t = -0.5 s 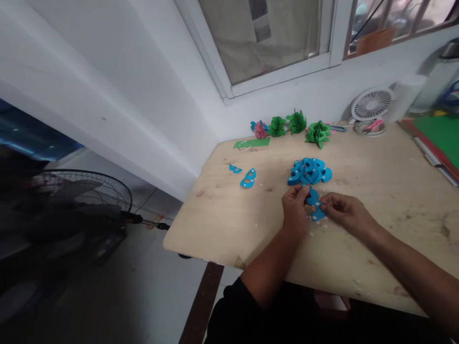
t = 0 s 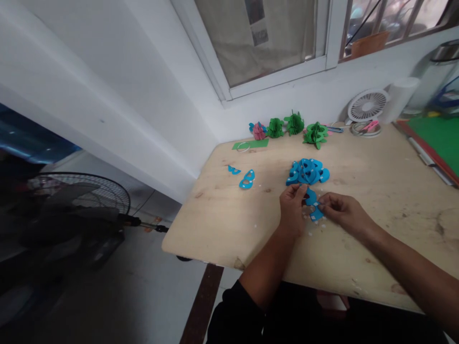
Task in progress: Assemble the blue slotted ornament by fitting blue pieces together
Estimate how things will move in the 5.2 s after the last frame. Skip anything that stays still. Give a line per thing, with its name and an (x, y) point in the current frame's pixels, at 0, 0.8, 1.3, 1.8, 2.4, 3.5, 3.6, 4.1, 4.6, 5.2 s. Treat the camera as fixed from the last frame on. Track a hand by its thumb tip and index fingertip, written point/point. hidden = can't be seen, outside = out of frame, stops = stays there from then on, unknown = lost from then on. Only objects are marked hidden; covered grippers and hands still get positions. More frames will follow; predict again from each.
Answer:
blue curved slotted paper piece: (313, 205) (323, 190) (330, 190) (332, 190) (332, 190) (324, 203) (325, 205) (329, 211) (327, 211) (327, 215)
left hand: (308, 182)/(307, 192) (332, 202)/(321, 205) (336, 206)/(329, 211) (331, 202)/(327, 201) (335, 207)/(330, 207) (323, 196)/(318, 202) (325, 198)/(319, 204) (318, 195)/(321, 190) (318, 195)/(320, 194) (315, 196)/(318, 197)
right hand: (316, 207)/(318, 209) (320, 197)/(326, 200) (332, 193)/(333, 198) (332, 194)/(330, 199) (333, 196)/(332, 200) (320, 202)/(325, 205) (321, 200)/(324, 204) (321, 200)/(318, 200) (322, 200)/(316, 201) (322, 203)/(316, 206)

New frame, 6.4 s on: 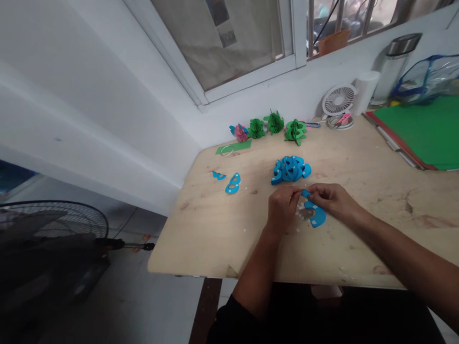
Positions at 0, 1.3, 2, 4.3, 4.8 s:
blue curved slotted paper piece: (314, 208) (316, 206) (317, 193) (311, 194) (310, 195)
left hand: (299, 192)/(303, 192) (291, 186)/(296, 188) (306, 191)/(308, 202) (310, 193)/(307, 200) (309, 193)/(307, 199)
right hand: (303, 198)/(302, 200) (304, 196)/(307, 198) (309, 185)/(314, 185) unknown

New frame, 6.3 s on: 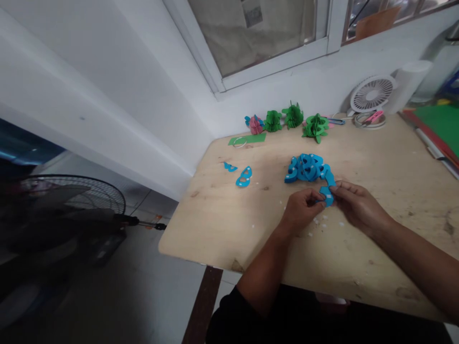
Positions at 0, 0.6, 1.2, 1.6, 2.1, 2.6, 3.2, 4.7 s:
left hand: (330, 204)/(324, 204) (326, 197)/(325, 195) (323, 196)/(324, 196) (321, 197)/(324, 199) (327, 194)/(320, 194) (330, 191)/(319, 193) (323, 194)/(318, 195) (324, 196)/(318, 196)

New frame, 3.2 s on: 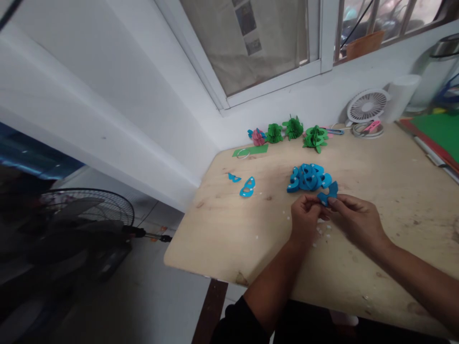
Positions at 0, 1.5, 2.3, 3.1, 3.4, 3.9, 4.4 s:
blue curved slotted paper piece: (329, 194) (328, 196) (333, 192) (331, 192) (327, 195) (334, 191) (341, 187)
left hand: (325, 203)/(320, 204) (326, 204)/(320, 204) (327, 207)/(327, 203) (330, 204)/(328, 210) (327, 204)/(326, 211) (333, 213)/(328, 220) (325, 213)/(324, 219)
right hand: (325, 200)/(326, 203) (324, 200)/(325, 202) (329, 197)/(331, 201) (327, 198)/(328, 202) (330, 202)/(327, 208) (333, 191)/(338, 198) (341, 187)/(346, 193)

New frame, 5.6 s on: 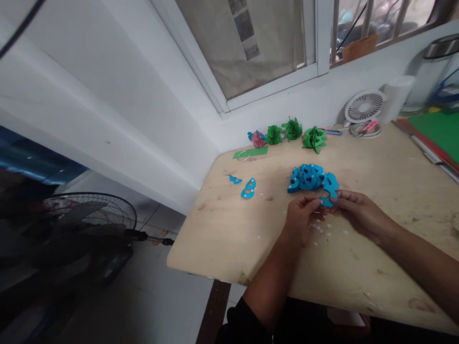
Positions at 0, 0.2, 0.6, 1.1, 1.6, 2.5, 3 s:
right hand: (327, 201)/(333, 205) (329, 200)/(330, 202) (327, 201)/(329, 207) (322, 201)/(340, 213) (321, 203)/(335, 213) (324, 202)/(335, 212) (324, 201)/(341, 213)

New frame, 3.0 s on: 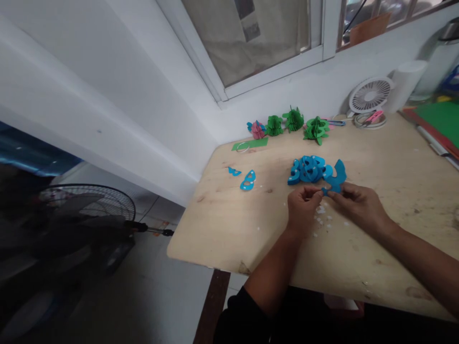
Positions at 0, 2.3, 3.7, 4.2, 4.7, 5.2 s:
blue curved slotted paper piece: (335, 180) (336, 178) (328, 185) (323, 188) (323, 189) (319, 193)

